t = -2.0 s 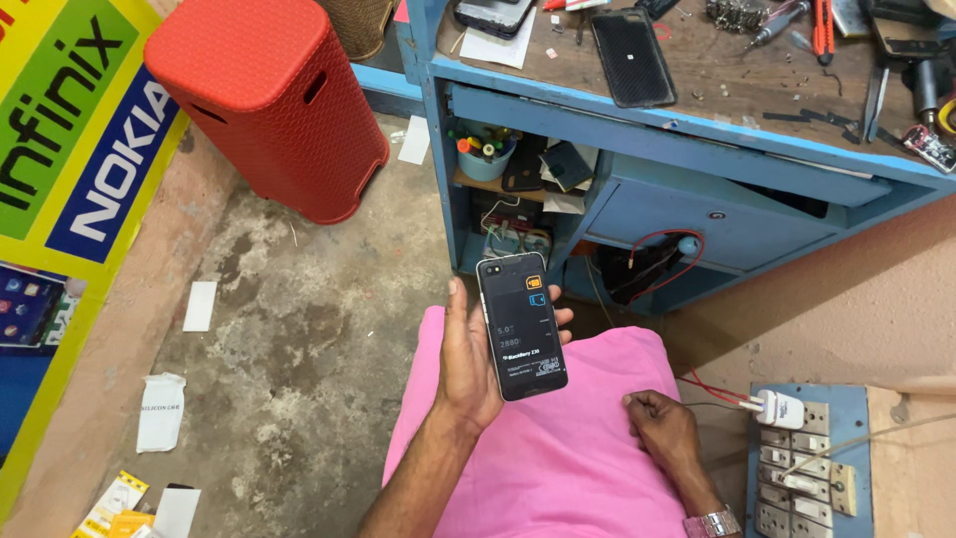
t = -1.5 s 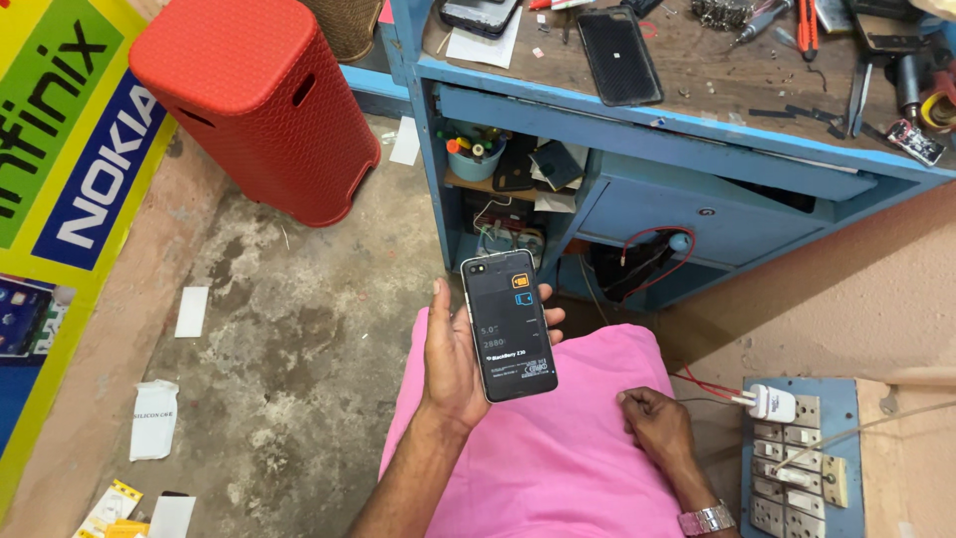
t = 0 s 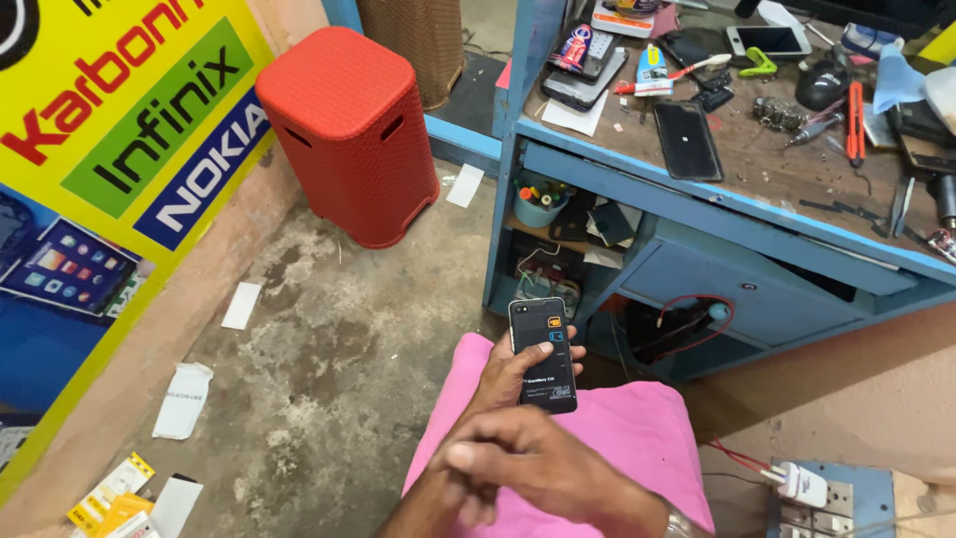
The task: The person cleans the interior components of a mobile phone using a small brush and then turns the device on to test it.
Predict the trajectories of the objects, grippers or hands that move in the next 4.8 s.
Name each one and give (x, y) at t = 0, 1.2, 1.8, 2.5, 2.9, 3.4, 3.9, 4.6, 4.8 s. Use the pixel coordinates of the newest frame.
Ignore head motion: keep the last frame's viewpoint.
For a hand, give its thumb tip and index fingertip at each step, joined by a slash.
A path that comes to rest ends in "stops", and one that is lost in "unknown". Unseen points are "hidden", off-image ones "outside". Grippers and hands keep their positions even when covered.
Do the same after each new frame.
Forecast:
black BlackBerry phone: (542, 356) (528, 356) (552, 385) (555, 390) (554, 390) (555, 389) (552, 389) stops
small white-handled screwdriver: hidden hidden (606, 380) (598, 345) (591, 347) (590, 343) (585, 341) (581, 344) (579, 346)
left hand: (550, 344)/(553, 317) (536, 345)/(541, 318) (560, 374)/(556, 328) stops
right hand: (468, 447)/(451, 467) (367, 521)/(310, 470) (611, 407)/(618, 362) (613, 364)/(616, 348) (617, 369)/(604, 350) (608, 362)/(601, 343) (603, 358)/(598, 338) (588, 353)/(601, 337) (586, 356)/(603, 350)

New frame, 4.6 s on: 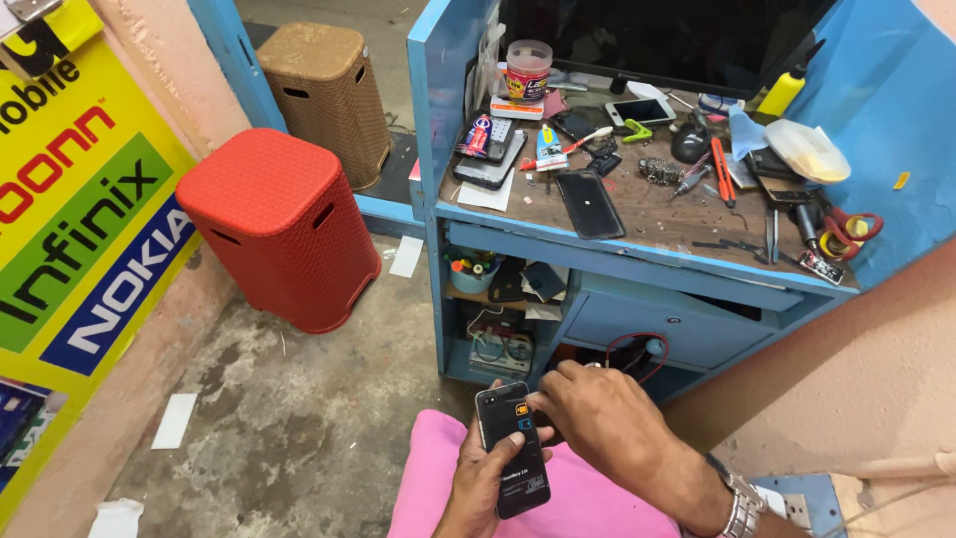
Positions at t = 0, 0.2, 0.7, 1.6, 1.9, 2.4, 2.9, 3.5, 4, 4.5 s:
small white-handled screwdriver: (530, 399) (529, 401) (531, 397) (532, 393) (532, 397) (533, 398) (531, 397) (525, 400) (516, 401) (511, 404)
right hand: (538, 407)/(548, 388) (537, 409)/(551, 400) (537, 407)/(549, 400) (538, 403)/(542, 387) (538, 402)/(546, 396) (538, 402)/(553, 393) (537, 397)/(557, 396) (542, 409)/(538, 394) (534, 414)/(527, 397) (522, 414)/(531, 399)

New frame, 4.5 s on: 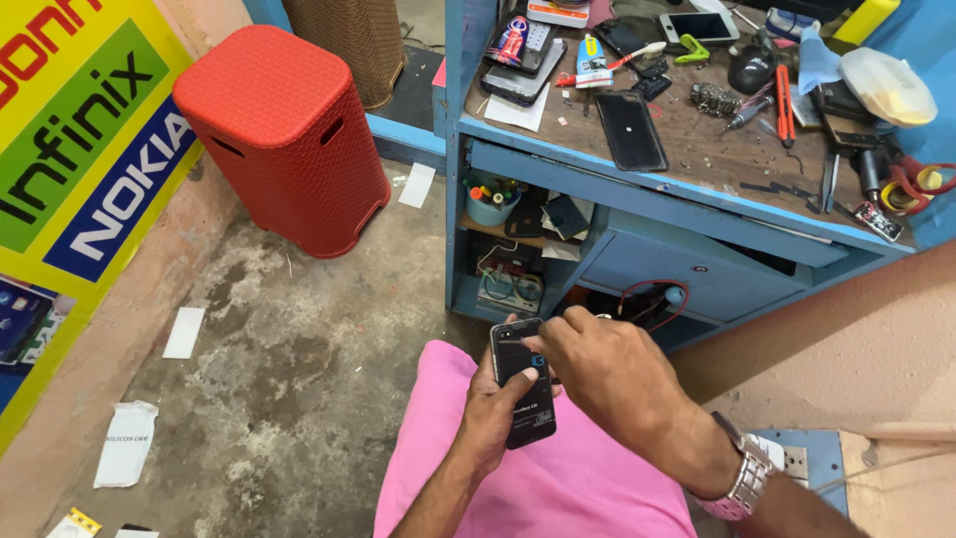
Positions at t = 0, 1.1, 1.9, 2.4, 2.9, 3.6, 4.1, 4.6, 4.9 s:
small white-handled screwdriver: (527, 342) (522, 335) (523, 334) (519, 339) (518, 338) (520, 336) (520, 336) (538, 322) (581, 326)
left hand: (535, 372)/(515, 319) (532, 369)/(520, 326) (529, 371)/(512, 322) (528, 368)/(507, 318) (529, 369)/(505, 318) (530, 369)/(506, 318) (527, 366)/(509, 318) (524, 367)/(505, 312) (524, 390)/(516, 317)
right hand: (538, 354)/(549, 339) (529, 348)/(541, 330) (527, 343)/(534, 321) (526, 344)/(539, 334) (526, 343)/(539, 332) (526, 344)/(540, 332) (524, 343)/(540, 335) (547, 329)/(560, 317) (596, 331)/(606, 317)

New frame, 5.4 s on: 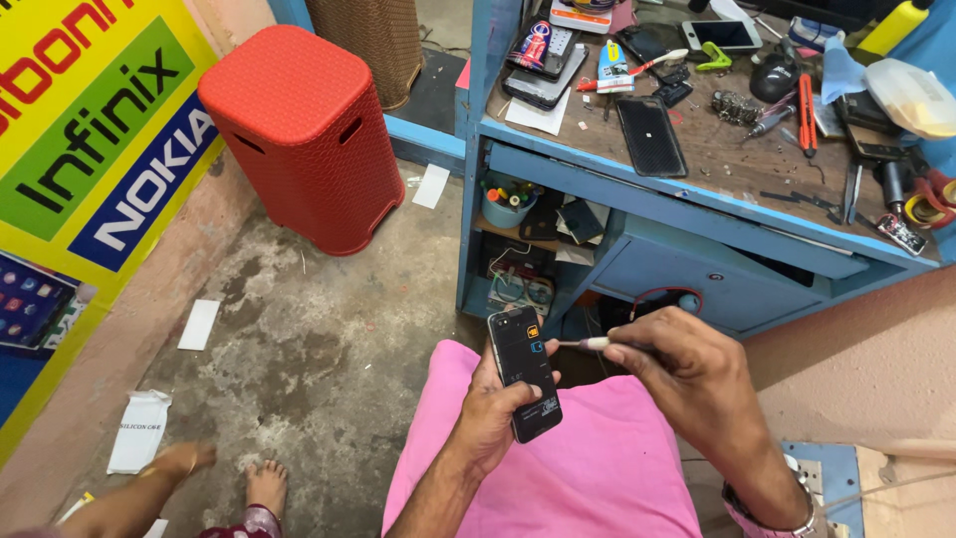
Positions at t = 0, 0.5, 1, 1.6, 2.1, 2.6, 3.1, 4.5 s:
black BlackBerry phone: (524, 374) (524, 372) (522, 370) (519, 374) (522, 376) (535, 377) (533, 376) (578, 417)
small white-handled screwdriver: (592, 344) (552, 372) (546, 375) (541, 377) (546, 383) (563, 379) (564, 379) (639, 380)
left hand: (534, 394)/(525, 317) (533, 398)/(527, 314) (534, 393)/(522, 317) (529, 397)/(518, 321) (535, 400)/(529, 325) (546, 400)/(540, 327) (546, 403)/(540, 324) (590, 438)/(588, 360)
right hand: (611, 350)/(615, 335) (570, 383)/(573, 362) (559, 385)/(564, 363) (555, 382)/(562, 372) (556, 386)/(564, 369) (569, 382)/(580, 366) (574, 387)/(583, 369) (666, 398)/(643, 400)

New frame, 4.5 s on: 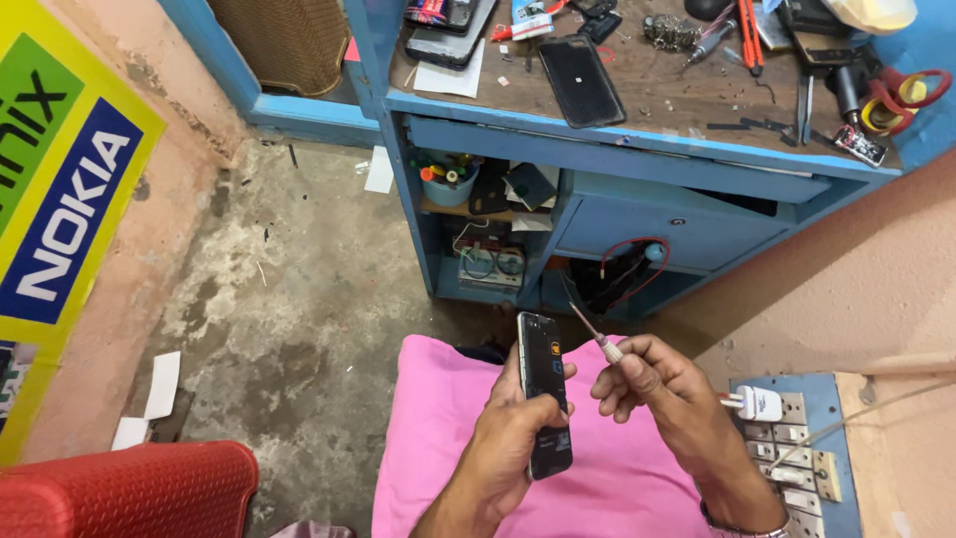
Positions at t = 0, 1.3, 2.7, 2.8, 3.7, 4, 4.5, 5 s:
black BlackBerry phone: (545, 395) (545, 393) (537, 387) (537, 387) (521, 379) (519, 380) (511, 375) (510, 371)
small white-handled screwdriver: (605, 345) (607, 349) (619, 335) (619, 335) (591, 329) (585, 328) (576, 321) (572, 319)
left hand: (557, 415)/(550, 334) (554, 409)/(555, 336) (544, 376)/(553, 341) (545, 376)/(553, 341) (532, 371)/(533, 335) (532, 369)/(531, 332) (521, 362)/(522, 329) (520, 362)/(521, 329)
right hand: (633, 359)/(612, 364) (633, 365)/(620, 356) (645, 353)/(643, 325) (644, 354)/(639, 325) (602, 338)/(613, 325) (593, 335)/(607, 320) (585, 330)/(594, 319) (583, 328)/(589, 306)

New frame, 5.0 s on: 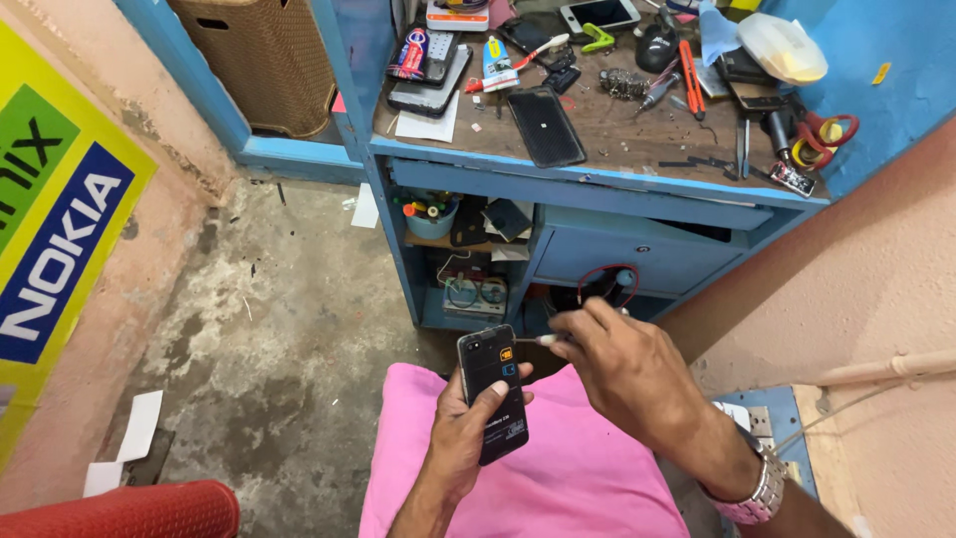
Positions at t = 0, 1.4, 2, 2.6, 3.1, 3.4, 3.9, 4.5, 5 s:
small white-handled screwdriver: (547, 341) (542, 339) (560, 338) (553, 360) (549, 361) (546, 363) (540, 358) stops
right hand: (557, 348)/(562, 327) (548, 341)/(563, 333) (580, 352)/(586, 335) (573, 370)/(573, 351) (569, 373)/(565, 355) (580, 381)/(558, 361) (553, 368)/(560, 352) (546, 360)/(558, 351) (546, 358)/(557, 345)

